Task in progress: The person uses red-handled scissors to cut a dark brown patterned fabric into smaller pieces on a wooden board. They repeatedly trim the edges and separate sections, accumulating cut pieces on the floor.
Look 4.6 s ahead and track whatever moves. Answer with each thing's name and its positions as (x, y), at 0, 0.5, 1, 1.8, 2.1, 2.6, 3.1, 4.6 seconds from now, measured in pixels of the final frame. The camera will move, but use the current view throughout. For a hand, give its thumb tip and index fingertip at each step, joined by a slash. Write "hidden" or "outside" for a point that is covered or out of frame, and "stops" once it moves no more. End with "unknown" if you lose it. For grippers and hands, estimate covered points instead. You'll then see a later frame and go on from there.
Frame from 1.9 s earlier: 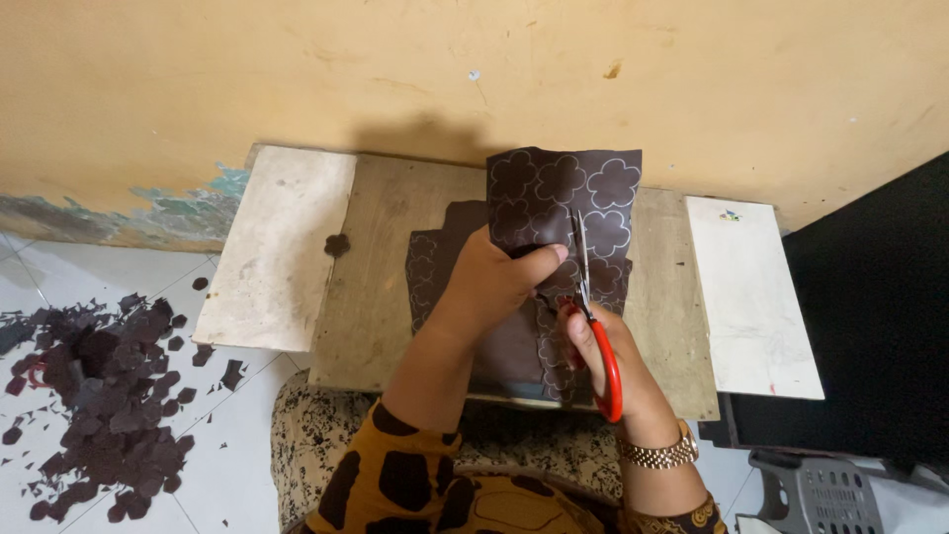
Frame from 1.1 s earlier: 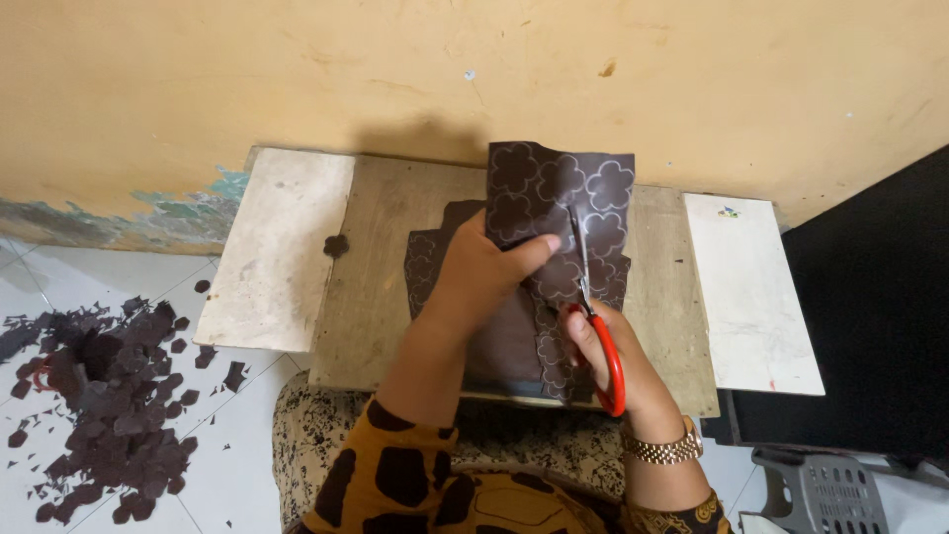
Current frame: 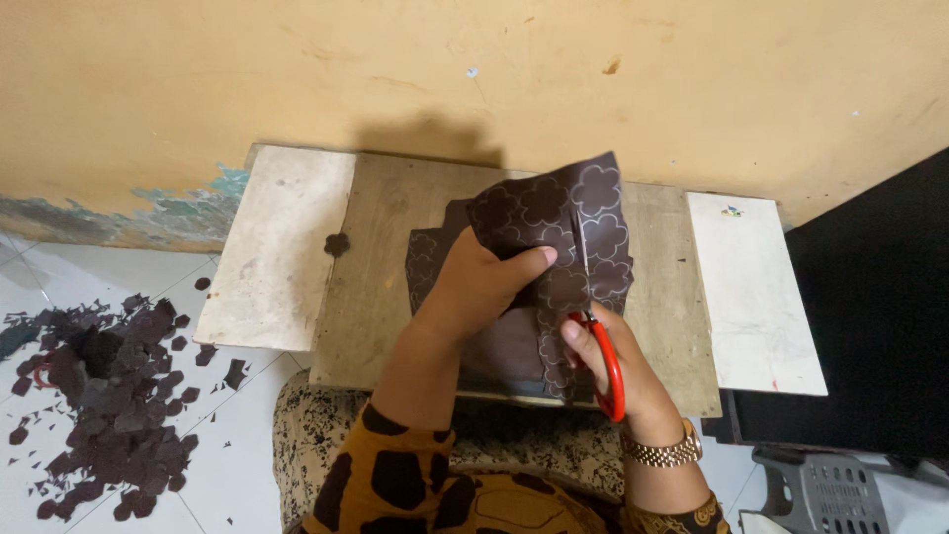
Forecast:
small brown flower-patterned fabric piece: (552, 227) (568, 231) (563, 228) (555, 226) (543, 227) (544, 239) (545, 240) (553, 272)
left hand: (549, 257)/(556, 222) (573, 253)/(577, 224) (569, 248)/(571, 224) (561, 243)/(563, 220) (548, 242)/(549, 220) (550, 253)/(553, 227) (552, 252)/(555, 232) (540, 240)/(524, 204)

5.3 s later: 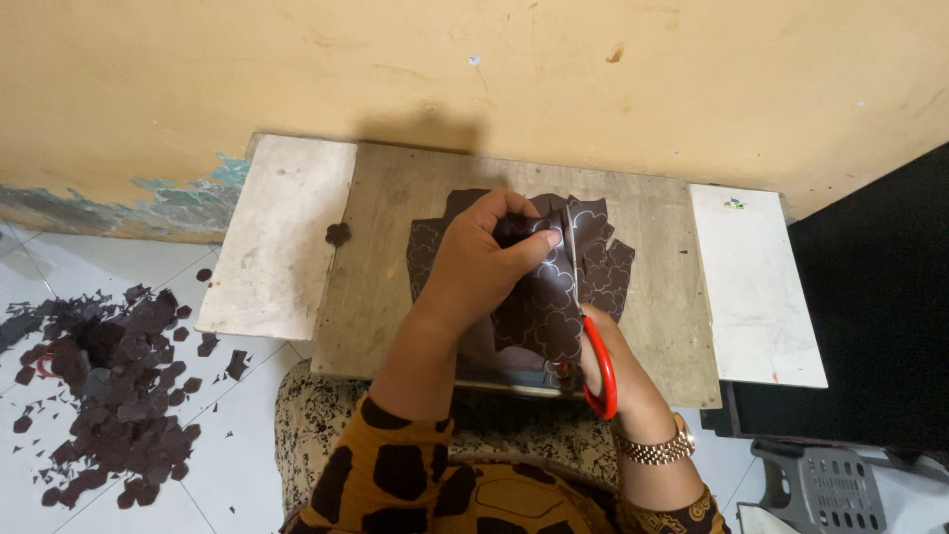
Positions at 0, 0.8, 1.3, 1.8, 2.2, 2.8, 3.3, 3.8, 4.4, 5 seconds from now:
red-handled scissors: (584, 313) (586, 310) (583, 312) (574, 310) (573, 308) (568, 305) (653, 252) (647, 232) (562, 302) (584, 296)
small brown flower-patterned fabric piece: (541, 279) (553, 278) (547, 280) (533, 288) (531, 290) (527, 297) (578, 248) (574, 201) (501, 125) (568, 163)
left hand: (551, 239)/(537, 230) (559, 231)/(539, 222) (553, 232)/(536, 223) (548, 248)/(529, 237) (548, 246)/(532, 235) (545, 257)/(532, 243) (553, 235)/(560, 220) (539, 212)/(557, 213) (505, 184)/(509, 170) (556, 218)/(559, 205)
right hand: (564, 318)/(547, 330) (563, 313)/(546, 327) (553, 313)/(545, 329) (556, 319)/(550, 333) (555, 314)/(548, 334) (559, 310)/(556, 335) (587, 262)/(588, 237) (584, 246)/(585, 224) (532, 317)/(535, 329) (561, 303)/(556, 311)

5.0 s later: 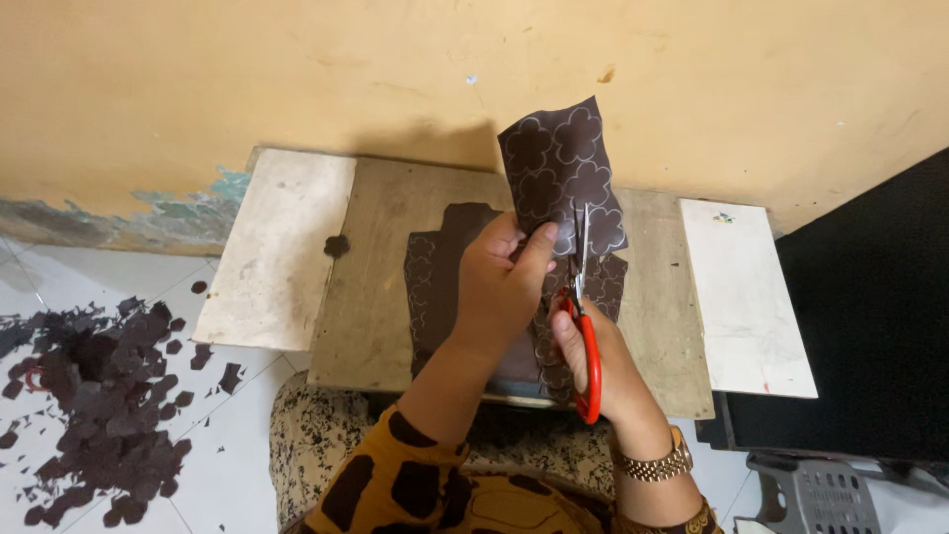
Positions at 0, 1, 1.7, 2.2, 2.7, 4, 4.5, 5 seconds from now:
red-handled scissors: (578, 307) (575, 309) (585, 310) (580, 309) (579, 314) (558, 331) stops
small brown flower-patterned fabric piece: (562, 178) (557, 181) (558, 177) (550, 178) (566, 204) (551, 208) (565, 211) (562, 212)
left hand: (550, 231)/(554, 218) (546, 228)/(550, 220) (556, 230)/(559, 224) (548, 230)/(551, 221) (560, 238)/(564, 223) (521, 226)/(525, 232) (535, 226)/(529, 226) (518, 222)/(517, 225)
right hand: (556, 314)/(551, 323) (558, 318)/(555, 333) (570, 314)/(561, 340) (565, 312)/(558, 343) (570, 312)/(545, 328) (540, 335)/(536, 355) (555, 334)/(545, 354) (544, 331)/(545, 356)

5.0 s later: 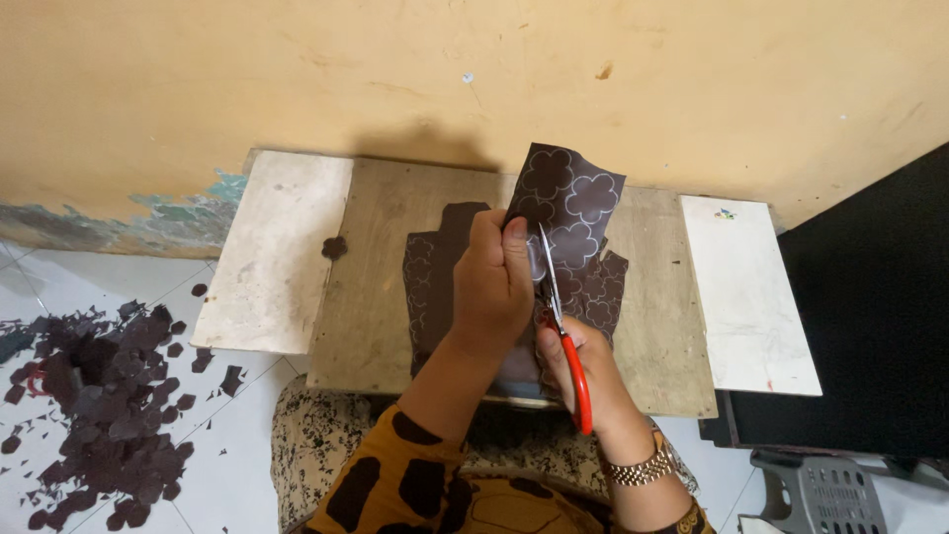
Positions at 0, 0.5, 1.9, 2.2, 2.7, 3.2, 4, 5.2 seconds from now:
small brown flower-patterned fabric piece: (560, 211) (582, 215) (540, 231) (560, 246) (553, 239) (562, 246) (560, 249) (557, 260)
left hand: (517, 222)/(516, 225) (545, 235)/(540, 227) (512, 221)/(517, 236) (537, 232)/(536, 238) (528, 227)/(527, 235) (537, 232)/(537, 230) (537, 239)/(539, 234) (547, 244)/(543, 242)

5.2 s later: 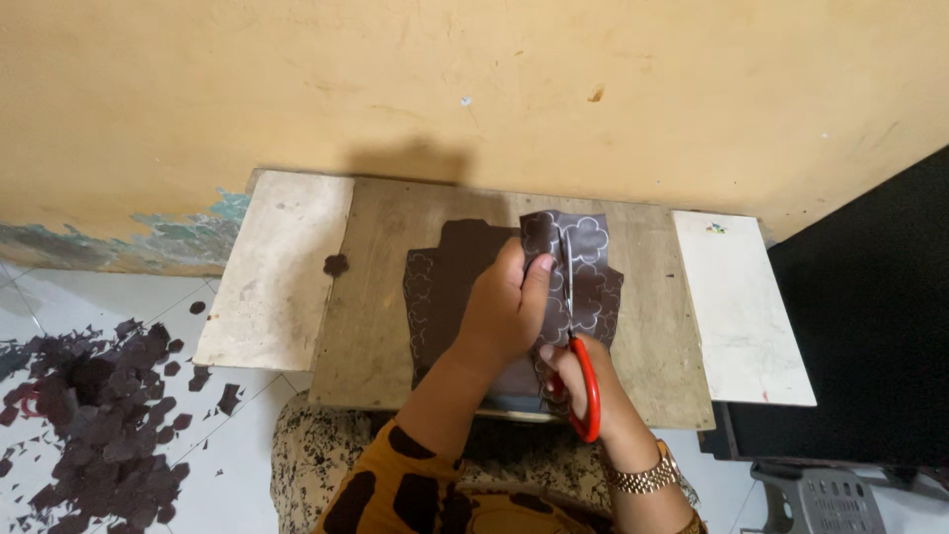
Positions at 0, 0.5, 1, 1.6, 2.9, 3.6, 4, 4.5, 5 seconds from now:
small brown flower-patterned fabric piece: (555, 274) (554, 278) (550, 284) (547, 286) (530, 287) (545, 293) (553, 295) stops
left hand: (544, 259)/(541, 258) (554, 268)/(546, 264) (549, 269)/(543, 265) (549, 267)/(546, 266) (525, 252)/(530, 255) (539, 260)/(539, 259) (535, 257)/(542, 266) (535, 253)/(543, 264) (548, 261)/(551, 262)

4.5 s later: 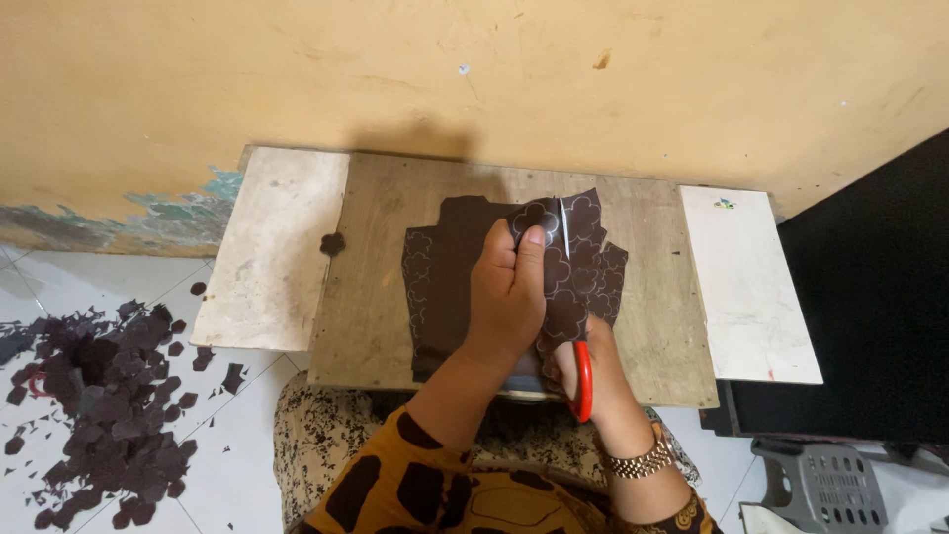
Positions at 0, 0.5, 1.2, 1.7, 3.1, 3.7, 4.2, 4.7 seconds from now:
red-handled scissors: (575, 311) (584, 313) (581, 313) (573, 312) (588, 296) (564, 311) (619, 305) (633, 309)
small brown flower-patterned fabric piece: (556, 273) (563, 274) (555, 277) (543, 284) (539, 298) (542, 317) (557, 286) (557, 286)
large dark brown fabric sheet: (494, 294) (494, 294) (494, 294) (494, 294) (494, 294) (494, 294) (496, 290) (484, 267)
left hand: (536, 230)/(544, 242) (549, 238)/(553, 239) (542, 239)/(547, 245) (538, 247)/(548, 248) (530, 281)/(528, 289) (534, 310)/(520, 296) (490, 310)/(430, 261) (426, 240)/(414, 236)
right hand: (551, 324)/(546, 341) (561, 315)/(547, 333) (555, 315)/(550, 336) (553, 319)/(540, 333) (545, 312)/(555, 316) (541, 336)/(582, 316) (606, 318)/(617, 311) (602, 319)/(623, 319)

